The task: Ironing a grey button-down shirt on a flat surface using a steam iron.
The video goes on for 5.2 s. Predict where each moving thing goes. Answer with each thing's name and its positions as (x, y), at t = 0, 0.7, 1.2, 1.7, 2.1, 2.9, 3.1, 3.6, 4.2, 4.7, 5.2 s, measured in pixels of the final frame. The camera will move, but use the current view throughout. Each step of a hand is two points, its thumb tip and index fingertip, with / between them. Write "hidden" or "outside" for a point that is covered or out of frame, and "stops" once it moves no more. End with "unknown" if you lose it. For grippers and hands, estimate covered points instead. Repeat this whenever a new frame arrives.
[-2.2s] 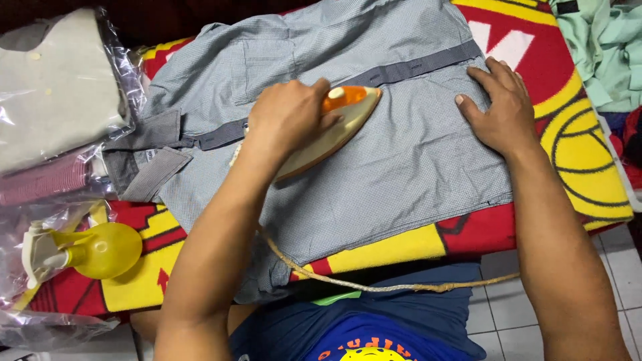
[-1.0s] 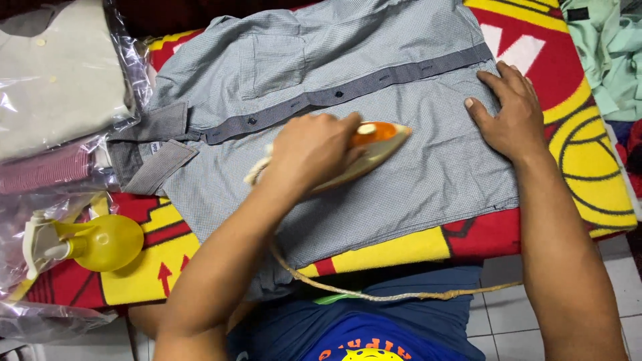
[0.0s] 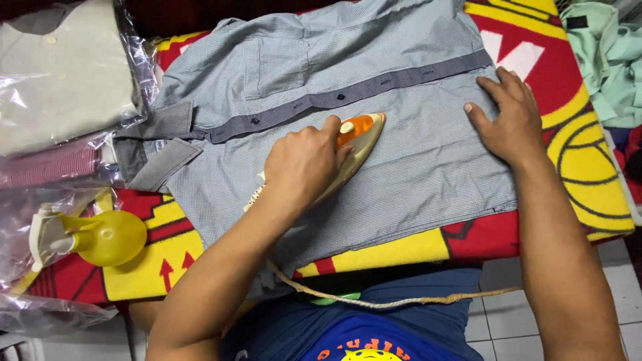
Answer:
orange and cream iron: (329, 160) (388, 120) (359, 157) (270, 205) (348, 179) (397, 180) (370, 197) (460, 178) (375, 189) (462, 161) (413, 167)
left hand: (347, 145)/(326, 135) (418, 100)/(408, 88) (390, 141)/(373, 126) (283, 195)/(266, 180) (382, 168)/(362, 151) (436, 169)/(424, 153) (397, 192)/(384, 178) (515, 169)/(500, 164) (405, 183)/(394, 164) (516, 146)/(499, 141) (451, 154)/(434, 138)
right hand: (471, 109)/(482, 81) (504, 85)/(510, 67) (507, 89)/(511, 72) (491, 96)/(497, 81) (499, 91)/(504, 75) (619, 77)/(586, 77) (606, 72)/(573, 78) (626, 74)/(585, 72) (628, 75)/(586, 72) (630, 77)/(590, 76) outside/(602, 73)

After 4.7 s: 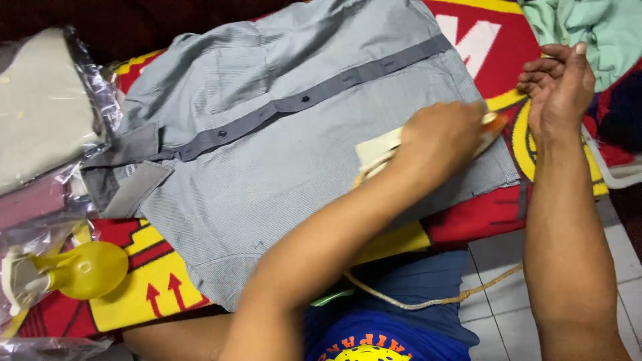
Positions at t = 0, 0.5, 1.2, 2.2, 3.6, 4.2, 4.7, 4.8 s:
orange and cream iron: (431, 150) (382, 163) (428, 115) (395, 125) (410, 92) (490, 73) outside outside
left hand: (481, 130)/(465, 126) (417, 145)/(400, 131) (467, 80)/(455, 74) (423, 95)/(416, 92) (456, 41)/(436, 37) (532, 146)/(528, 46) (429, 238)/(428, 194) (430, 222)/(425, 200)
right hand: (585, 48)/(548, 50) (608, 52)/(559, 46) (603, 52)/(555, 48) (595, 50)/(548, 47) (588, 52)/(540, 52) (535, 84)/(528, 92) outside outside

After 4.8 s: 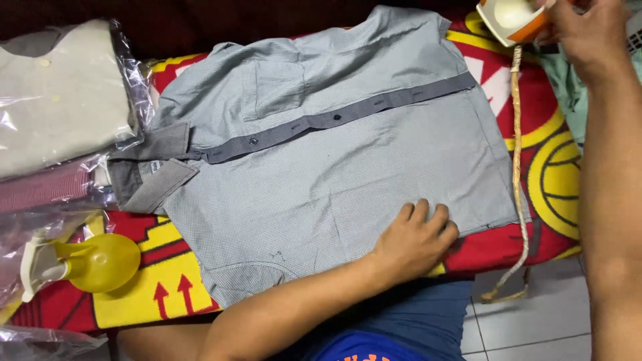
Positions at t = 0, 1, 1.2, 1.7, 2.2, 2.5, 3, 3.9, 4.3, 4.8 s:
grey button-down shirt: (339, 146) (294, 141) (296, 146) (312, 146) (323, 145) (328, 150) (337, 146) (331, 147) (331, 144) (328, 148)
left hand: (447, 244)/(444, 222) (363, 123)/(363, 121) (381, 143)/(379, 136) (459, 187)/(461, 173) (456, 200)/(462, 191) (449, 228)/(447, 200) (316, 217)/(302, 168) (257, 294)/(263, 283) (265, 239)/(237, 190) (307, 293)/(306, 248)
right hand: outside (389, 195)/(387, 184) (366, 179)/(356, 159) (363, 149)/(357, 131) (393, 167)/(389, 144) (432, 134)/(430, 108) (502, 130)/(511, 89) (464, 178)/(473, 142) (521, 145)/(538, 134) (446, 189)/(451, 162)

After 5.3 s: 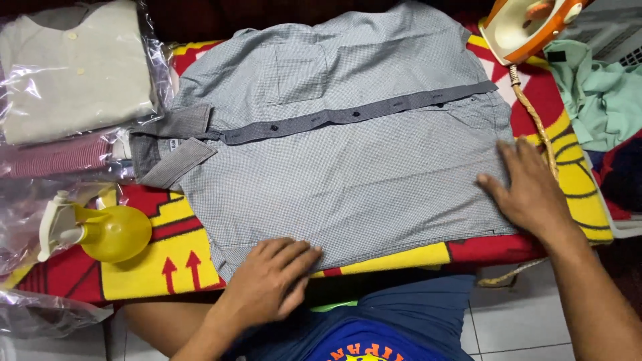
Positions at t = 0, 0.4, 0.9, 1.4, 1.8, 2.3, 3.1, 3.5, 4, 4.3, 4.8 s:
orange and cream iron: (530, 27) (530, 27) (532, 18) (446, 100) (347, 195) (263, 219) (300, 185) (253, 178) (295, 177) (271, 165) (287, 181)
left hand: (304, 280)/(315, 245) (311, 214)/(293, 169) (318, 226)/(292, 166) (260, 182)/(229, 152) (265, 199)/(253, 175) (287, 209)/(276, 186) (368, 207)/(327, 172) (299, 183)/(260, 166) (355, 162)/(308, 149) (330, 149)/(286, 137) (348, 170)/(305, 153)
right hand: (481, 176)/(502, 142) (471, 121)/(487, 98) (546, 22)/(567, 12) unknown

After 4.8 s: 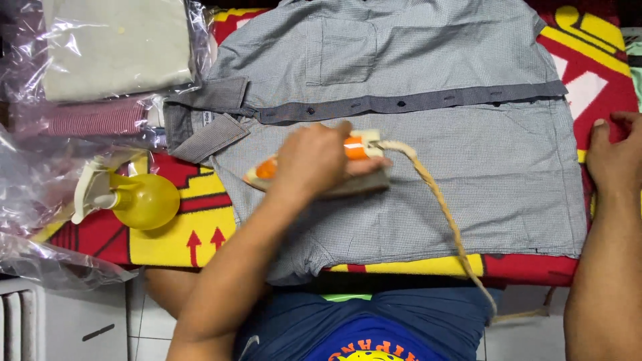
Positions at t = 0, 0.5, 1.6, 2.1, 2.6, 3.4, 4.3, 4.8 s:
orange and cream iron: (321, 168) (304, 153) (298, 163) (346, 200) (362, 202) (361, 176) (393, 172) (419, 186)
left hand: (388, 165)/(340, 138) (367, 142)/(322, 125) (355, 144)/(303, 135) (422, 198)/(367, 168) (441, 204)/(389, 171) (441, 178)/(389, 144) (480, 162)/(423, 151) (513, 194)/(452, 170)

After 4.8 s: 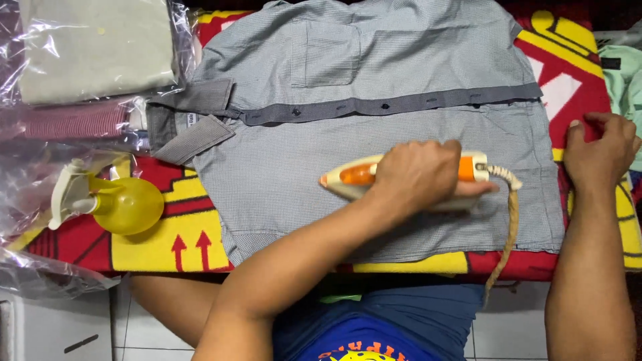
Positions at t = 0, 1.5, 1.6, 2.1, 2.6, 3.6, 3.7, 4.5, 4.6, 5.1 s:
orange and cream iron: (406, 180) (459, 202) (432, 184) (292, 168) (380, 223) (377, 211) (385, 220) (310, 194) (336, 201) (432, 159)
left hand: (495, 185)/(438, 164) (554, 228)/(498, 194) (518, 199)/(466, 168) (346, 157)/(296, 146) (456, 248)/(405, 213) (459, 231)/(408, 198) (467, 246)/(414, 213) (376, 203)/(328, 174) (410, 218)/(360, 185) (513, 183)/(463, 146)

